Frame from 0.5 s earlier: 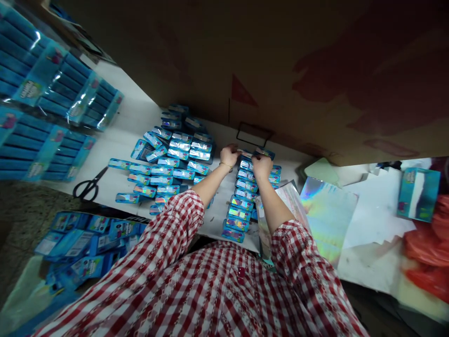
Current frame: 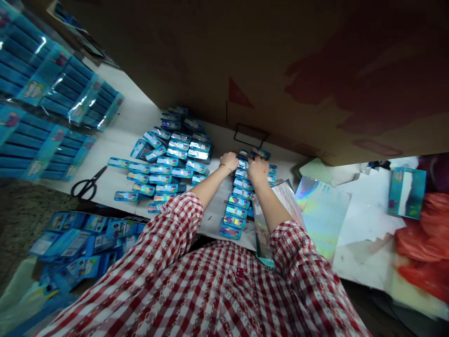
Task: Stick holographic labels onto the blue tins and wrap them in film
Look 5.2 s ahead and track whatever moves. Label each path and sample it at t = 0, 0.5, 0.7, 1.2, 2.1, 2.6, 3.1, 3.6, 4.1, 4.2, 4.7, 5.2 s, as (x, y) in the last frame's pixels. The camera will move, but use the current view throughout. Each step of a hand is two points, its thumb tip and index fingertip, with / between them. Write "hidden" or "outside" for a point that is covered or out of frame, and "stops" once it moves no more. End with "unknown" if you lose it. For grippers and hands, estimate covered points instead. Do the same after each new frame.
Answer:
holographic label sheet: (278, 217) (278, 217) (278, 217) (278, 217) (292, 233) (282, 232) (287, 235) stops
row of blue tins: (239, 198) (238, 199) (235, 199) (233, 193) (222, 189) stops
small holographic label: hidden hidden hidden hidden hidden hidden (300, 218) (247, 218) (250, 209) (250, 210) (256, 223) (251, 210)
left hand: (235, 157)/(240, 154) (249, 195)/(252, 181) (242, 192)/(245, 180) (245, 211)/(248, 197) (264, 201)/(261, 189) (276, 194)/(276, 195) (278, 197)/(278, 194) (244, 210)/(244, 211) (245, 207)/(245, 210) (243, 207)/(244, 210) (249, 216)/(248, 218) (245, 206)/(245, 209)
right hand: (253, 164)/(248, 156) (246, 161)/(247, 150) (233, 160)/(235, 150) (248, 222)/(245, 205) (263, 217)/(259, 208) (282, 197)/(276, 193) (310, 222)/(306, 223) (255, 224)/(256, 225) (258, 213)/(257, 216) (256, 213)/(255, 216) (262, 227)/(259, 228) (259, 212)/(258, 214)

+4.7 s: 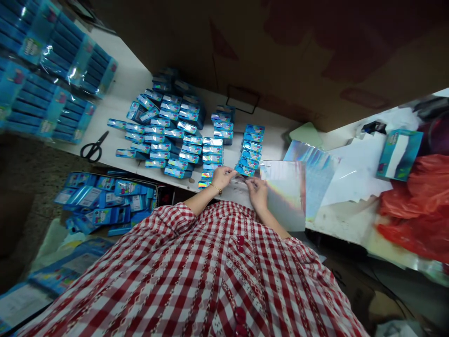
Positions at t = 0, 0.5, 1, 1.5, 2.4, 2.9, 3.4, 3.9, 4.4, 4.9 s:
holographic label sheet: (283, 194) (283, 194) (283, 194) (295, 199) (295, 213) (298, 208) (290, 198) (289, 195) stops
small holographic label: (241, 177) (238, 168) (239, 169) (243, 171) (243, 171) (243, 171) (243, 171) hidden hidden hidden
small holographic label: hidden hidden hidden hidden hidden hidden (314, 185) (262, 171) (244, 158) (245, 161)
left hand: (235, 171)/(235, 173) (233, 164)/(234, 168) (233, 166)/(235, 165) (267, 181)/(271, 175) (292, 179)/(290, 180) (298, 175)/(299, 176) (283, 167)/(284, 166) (256, 170)/(256, 163) (238, 158)/(237, 149) (237, 159)/(238, 154)
right hand: (246, 179)/(244, 182) (246, 169)/(245, 172) (247, 176)/(244, 169) (295, 176)/(293, 169) (299, 183)/(295, 182) (314, 187)/(306, 183) (321, 187)/(318, 189) (270, 172)/(272, 172) (253, 160)/(252, 162) (254, 164)/(252, 161)

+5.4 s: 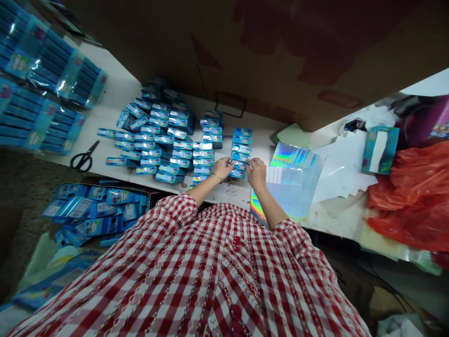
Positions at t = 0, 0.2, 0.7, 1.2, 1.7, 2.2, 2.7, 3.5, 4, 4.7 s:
holographic label sheet: (280, 195) (280, 195) (280, 195) (280, 195) (280, 195) (276, 201) (285, 202) (293, 197) (280, 188) (280, 188)
small holographic label: hidden hidden hidden hidden hidden hidden hidden (303, 183) (255, 168) (236, 156)
left hand: (233, 165)/(231, 159) (235, 166)/(232, 159) (235, 166)/(233, 160) (234, 166)/(231, 162) (234, 162)/(232, 163) (267, 182)/(269, 177) (282, 179)/(281, 178) (280, 165)/(277, 166) (249, 170)/(248, 161) (230, 155)/(229, 148)
right hand: (248, 165)/(245, 161) (242, 163)/(242, 161) (242, 163)/(241, 166) (244, 165)/(244, 166) (244, 172)/(239, 165) (283, 179)/(283, 170) (287, 174)/(283, 175) (310, 184)/(305, 184) (261, 168)/(262, 169) (243, 156)/(242, 158)

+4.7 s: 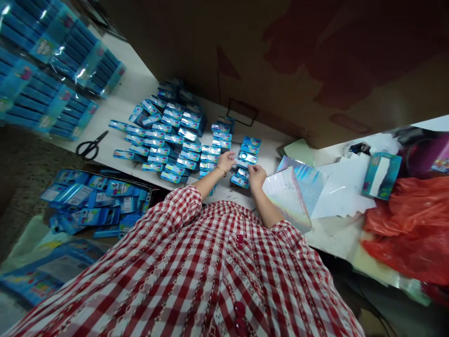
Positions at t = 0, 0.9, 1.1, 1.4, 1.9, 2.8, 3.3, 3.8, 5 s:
holographic label sheet: (286, 198) (280, 203) (281, 210) (289, 222) (287, 227) (288, 205) (284, 203) (275, 191) (272, 192)
small holographic label: hidden hidden hidden hidden hidden hidden (288, 169) (245, 161) hidden
left hand: (237, 162)/(236, 155) (259, 172)/(262, 170) (272, 182)/(275, 177) (278, 190)/(278, 184) (278, 203)/(279, 197) (301, 174)/(298, 177) (278, 163)/(279, 163) (239, 158)/(238, 152) (250, 161)/(256, 159)
right hand: (250, 165)/(248, 167) (284, 178)/(278, 169) (283, 178)/(279, 176) (287, 191)/(284, 181) (289, 207)/(292, 205) (312, 187)/(306, 183) (297, 170)/(296, 172) (254, 160)/(251, 162) (281, 163)/(276, 157)

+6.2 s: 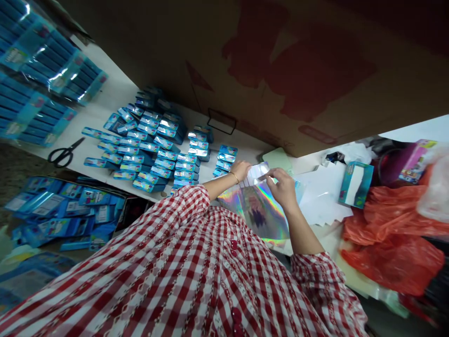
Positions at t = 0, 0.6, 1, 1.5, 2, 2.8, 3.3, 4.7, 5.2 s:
holographic label sheet: (255, 205) (239, 193) (239, 193) (239, 193) (239, 193) (239, 193) (239, 193) (247, 196) (251, 199)
small holographic label: (265, 176) (225, 163) (223, 156) (224, 156) (225, 157) (224, 157) (227, 159) hidden hidden
left hand: (251, 167)/(252, 169) (222, 162)/(220, 155) (216, 154)/(215, 148) (217, 154)/(216, 147) (216, 158)/(218, 153) (222, 160)/(221, 159) (220, 159)/(221, 155) (251, 169)/(253, 167) (255, 169)/(254, 170)
right hand: (266, 174)/(263, 177) (234, 162)/(234, 163) (231, 158)/(229, 159) (231, 158)/(230, 159) (234, 161)/(233, 155) (230, 155)/(229, 157) (234, 161)/(231, 159) (259, 167)/(254, 167) (259, 166)/(256, 168)

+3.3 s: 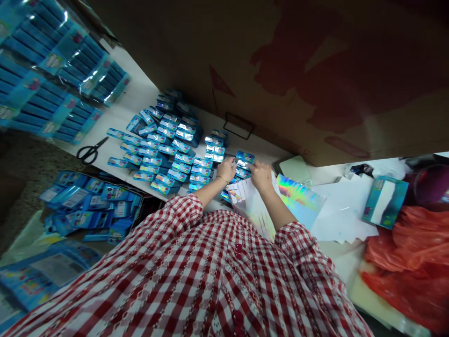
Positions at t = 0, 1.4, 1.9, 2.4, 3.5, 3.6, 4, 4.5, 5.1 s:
holographic label sheet: (255, 204) (264, 207) (268, 211) (266, 209) (252, 203) stops
small holographic label: hidden hidden hidden hidden (246, 164) (243, 158) (241, 154) stops
left hand: (236, 165)/(237, 160) (269, 178)/(271, 176) (274, 179)/(272, 180) (271, 175)/(268, 180) (239, 161)/(238, 154) (236, 157)/(234, 149) (235, 152)/(235, 145) (235, 152)/(237, 146) (239, 158)/(240, 150)
right hand: (251, 168)/(247, 165) (278, 177)/(272, 176) (279, 176)/(274, 177) (278, 182)/(273, 175) (252, 161)/(253, 164) (250, 157)/(249, 160) (249, 155)/(247, 157) (251, 160)/(250, 157) (249, 157)/(244, 153)

